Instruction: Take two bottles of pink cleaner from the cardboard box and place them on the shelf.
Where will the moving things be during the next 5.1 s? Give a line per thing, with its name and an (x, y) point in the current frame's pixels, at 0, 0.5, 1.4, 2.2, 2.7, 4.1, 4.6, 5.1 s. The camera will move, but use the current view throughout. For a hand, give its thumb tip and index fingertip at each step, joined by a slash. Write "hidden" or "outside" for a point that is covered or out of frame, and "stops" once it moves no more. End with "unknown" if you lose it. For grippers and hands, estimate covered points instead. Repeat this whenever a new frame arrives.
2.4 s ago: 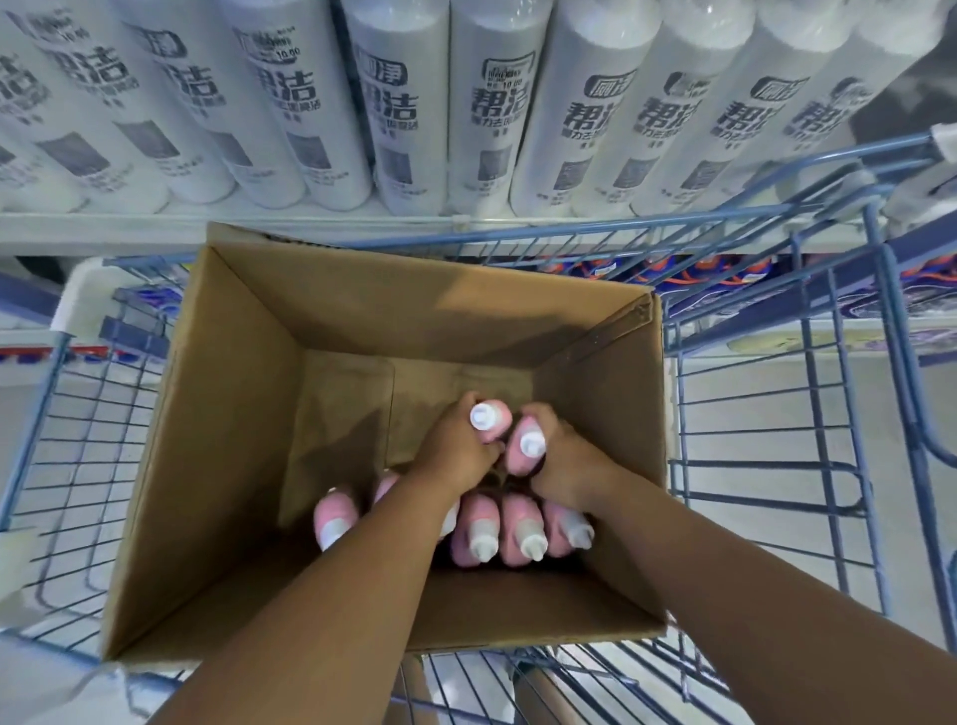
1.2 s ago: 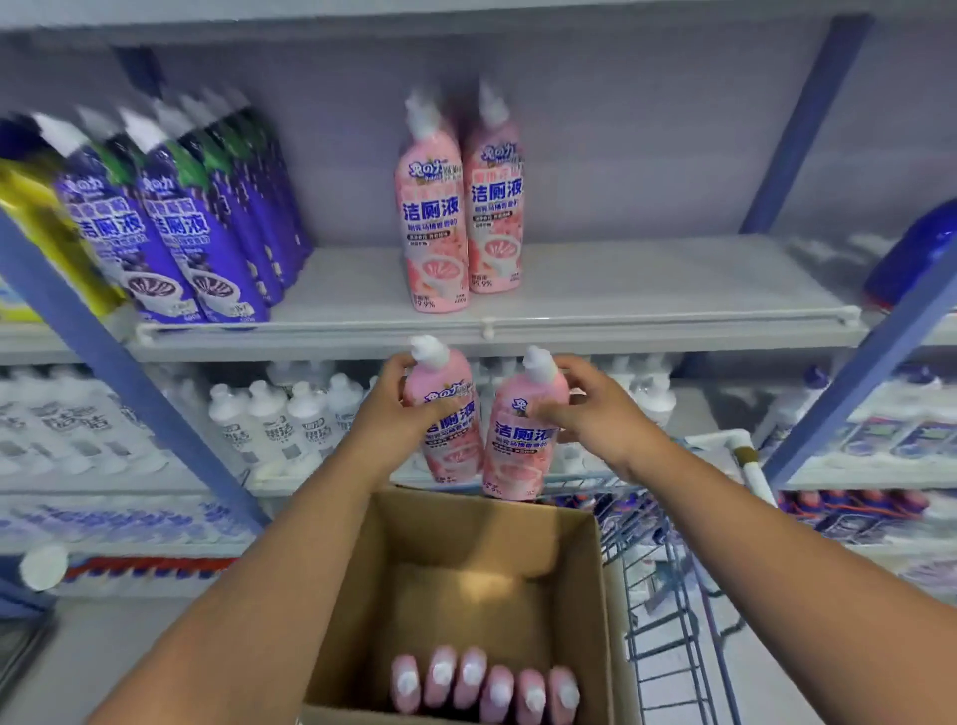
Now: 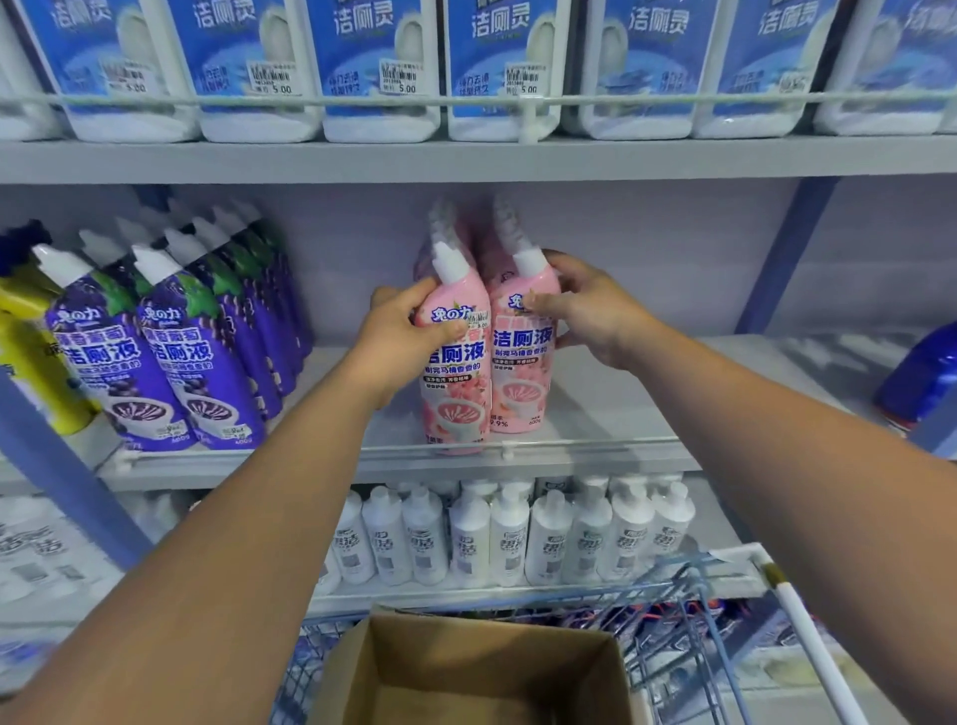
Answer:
pink cleaner bottle: (522, 344) (519, 337) (523, 310) stops
pink cleaner bottle: outside outside outside outside outside (435, 637) (550, 457) (564, 327)
pink cleaner bottle: outside outside outside outside outside (514, 634) (627, 444) (625, 337)
left hand: (460, 321)/(451, 280) (461, 352)/(436, 290) (463, 531)/(423, 467) outside outside (450, 619)/(431, 586) (565, 407)/(535, 393) (581, 269)/(557, 259)
right hand: (526, 304)/(523, 262) (516, 341)/(525, 309) (532, 545)/(547, 461) outside outside (507, 632)/(525, 598) (671, 399)/(665, 384) (661, 277)/(657, 264)

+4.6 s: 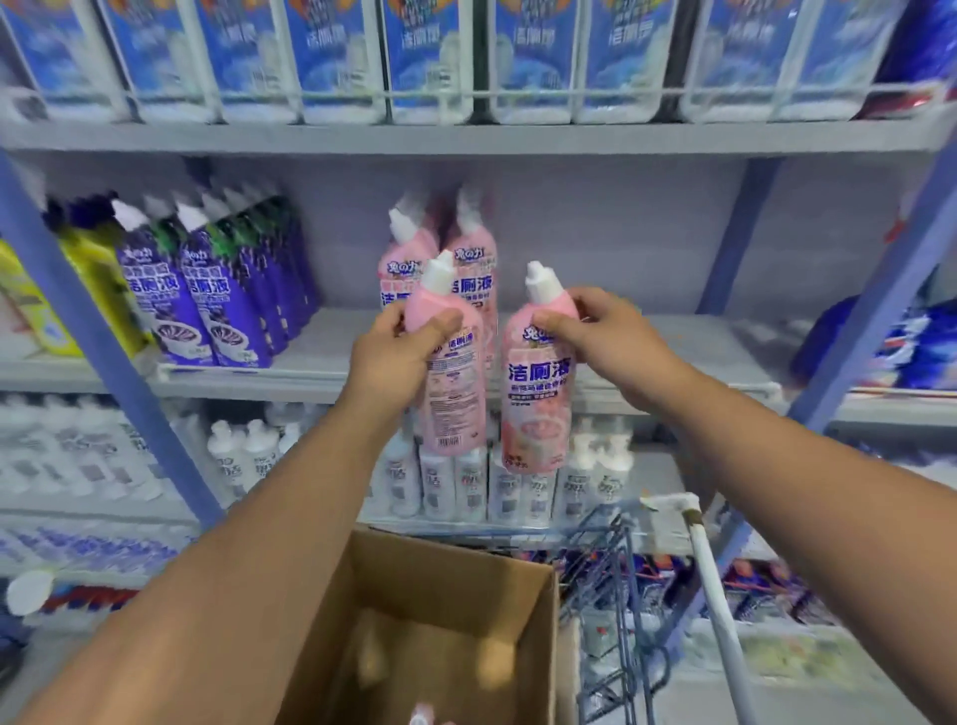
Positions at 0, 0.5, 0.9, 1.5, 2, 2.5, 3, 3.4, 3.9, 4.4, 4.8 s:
pink cleaner bottle: (449, 359) (472, 267) (477, 282) (483, 282) (503, 293) (538, 296) (526, 298) (486, 302) (479, 291) (472, 296) (471, 296)
pink cleaner bottle: (537, 374) (545, 284) (549, 290) (551, 290) (588, 288) (589, 295) (590, 294) (587, 293) (586, 294) (531, 264) (516, 248)
left hand: (454, 317)/(440, 311) (484, 223)/(471, 216) (480, 241)/(471, 224) (529, 298)/(458, 251) (535, 299)/(477, 239) (560, 311)/(521, 289) (525, 338)/(513, 306) (483, 338)/(469, 306) (520, 333)/(456, 294) (501, 346)/(447, 295) (495, 350)/(448, 299)
right hand: (535, 317)/(542, 311) (557, 235)/(557, 226) (556, 245)/(556, 236) (555, 242)/(558, 233) (593, 243)/(596, 234) (578, 324)/(591, 302) (580, 326)/(589, 301) (580, 326)/(586, 302) (578, 328)/(587, 304) (524, 298)/(535, 281) (514, 280)/(526, 275)

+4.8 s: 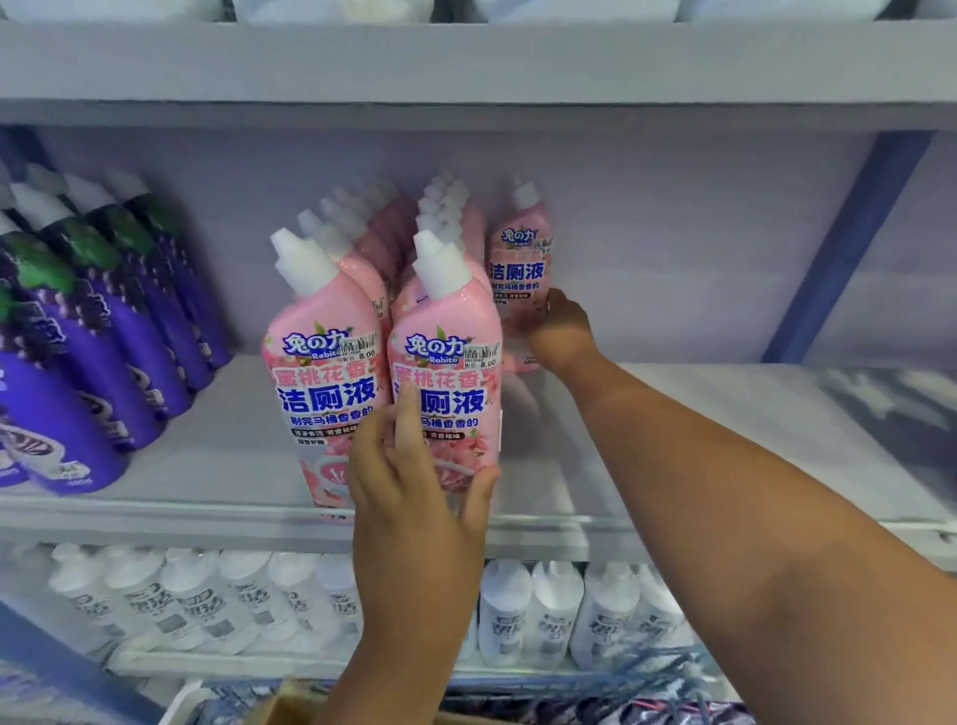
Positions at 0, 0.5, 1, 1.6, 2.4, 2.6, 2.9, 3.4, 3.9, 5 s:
pink cleaner bottle: hidden hidden outside outside outside outside outside outside outside (605, 374)
pink cleaner bottle: hidden hidden outside outside outside outside outside outside outside (727, 369)
left hand: (490, 472)/(402, 391) (478, 491)/(409, 410) (458, 634)/(429, 529) outside outside outside outside outside outside (599, 323)/(582, 271)
right hand: (515, 322)/(532, 312) (537, 330)/(553, 332) (566, 525)/(591, 467) outside outside outside outside outside outside (758, 295)/(756, 282)

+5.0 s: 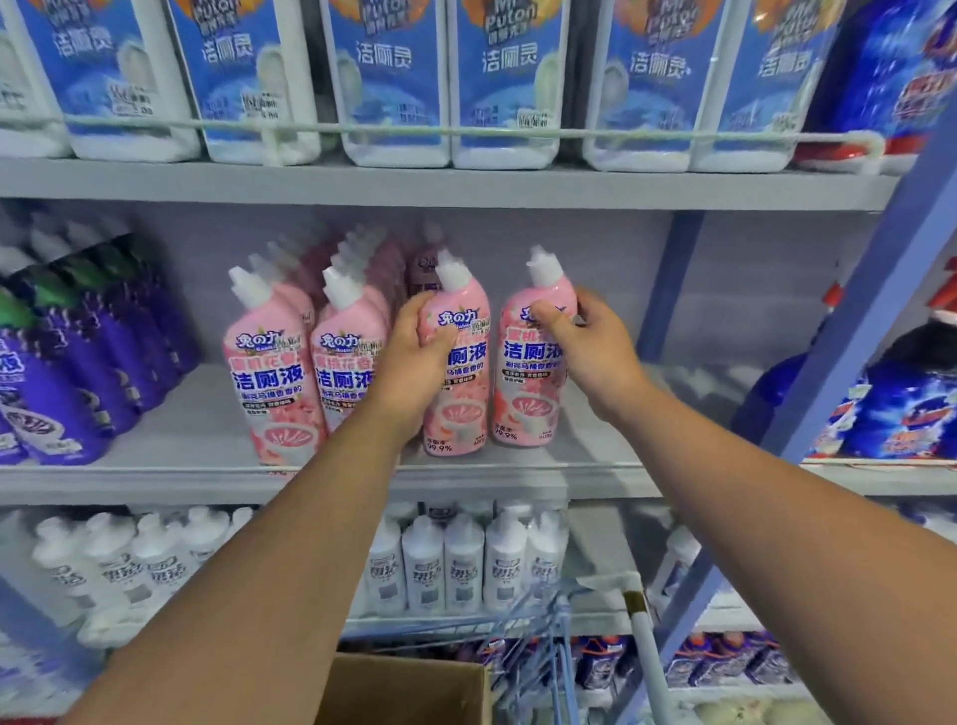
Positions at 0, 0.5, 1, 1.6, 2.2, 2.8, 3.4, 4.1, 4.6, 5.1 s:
pink cleaner bottle: (455, 359) (462, 352) (450, 331) (436, 301) stops
pink cleaner bottle: (532, 354) (534, 353) (509, 332) (495, 299) (491, 295) (490, 318) stops
left hand: (452, 326)/(442, 293) (498, 419)/(426, 382) (456, 404)/(410, 361) (441, 372)/(405, 335) (440, 380)/(420, 364) (466, 452)/(475, 447) (361, 718)/(347, 625) outside outside outside
right hand: (540, 306)/(548, 299) (516, 421)/(542, 372) (504, 389)/(510, 366) (492, 350)/(505, 331) (491, 346)/(505, 335) (479, 436)/(496, 405) (428, 717)/(457, 609) outside outside outside

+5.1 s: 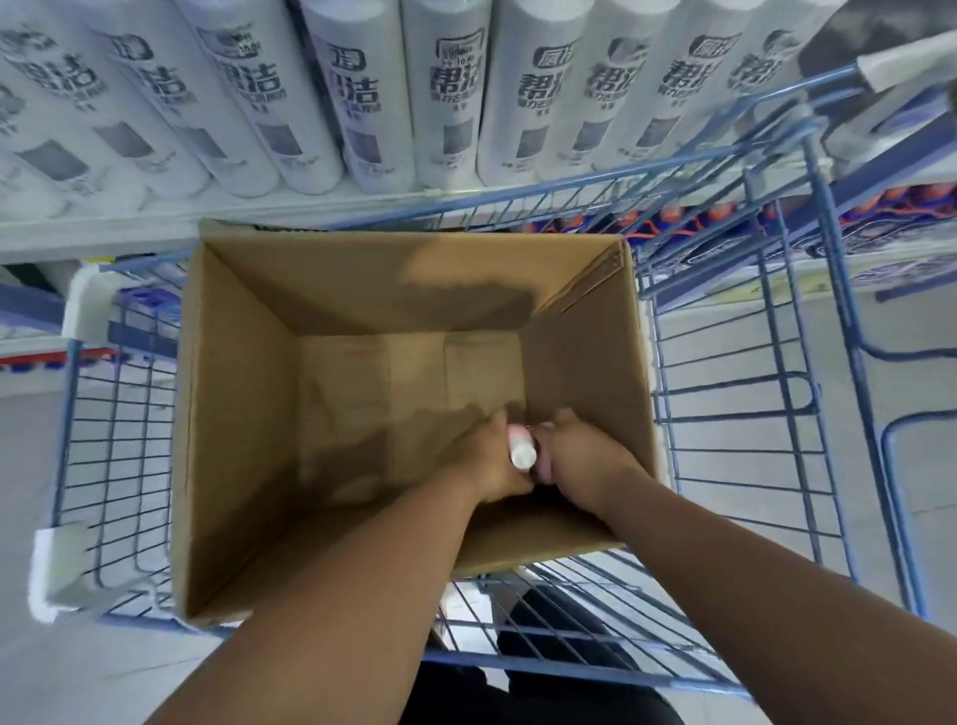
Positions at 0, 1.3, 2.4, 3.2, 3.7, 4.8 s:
pink cleaner bottle: (519, 448) (413, 414) hidden hidden hidden hidden
pink cleaner bottle: (544, 453) (490, 440) hidden hidden hidden hidden
left hand: (534, 487)/(510, 425) (412, 438)/(400, 378) unknown
right hand: (542, 458)/(530, 441) (477, 432)/(504, 417) unknown

